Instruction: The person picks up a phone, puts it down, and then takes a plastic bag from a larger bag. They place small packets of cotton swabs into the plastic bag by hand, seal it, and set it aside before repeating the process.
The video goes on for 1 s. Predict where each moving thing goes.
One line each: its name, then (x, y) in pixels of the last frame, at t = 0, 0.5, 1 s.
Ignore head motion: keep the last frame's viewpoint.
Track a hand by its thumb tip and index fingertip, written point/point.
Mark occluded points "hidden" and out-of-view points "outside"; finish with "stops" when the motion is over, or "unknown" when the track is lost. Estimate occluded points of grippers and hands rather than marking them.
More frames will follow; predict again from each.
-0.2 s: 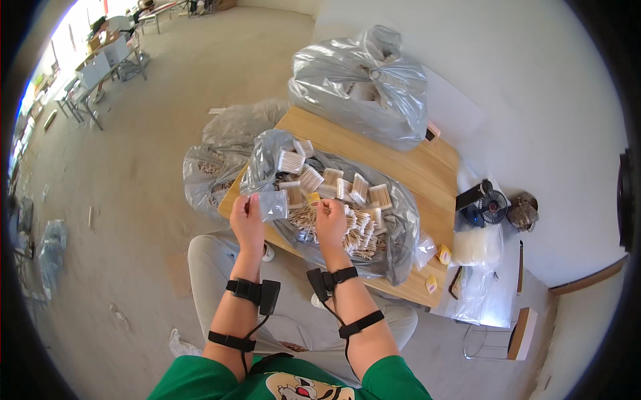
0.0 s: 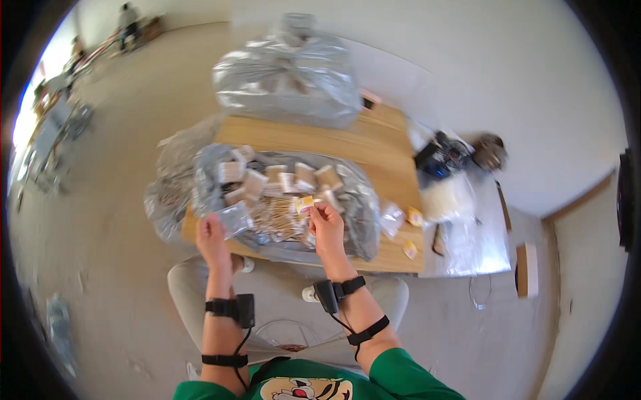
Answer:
small clear plastic bag: (234, 219) (314, 233) (388, 222)
small yellow label card: (304, 204) (403, 247) hidden
left hand: (212, 216)/(218, 224) (292, 219)/(293, 224) (358, 216)/(355, 215)
right hand: (314, 208)/(311, 208) (411, 250)/(412, 244) (398, 232)/(400, 224)

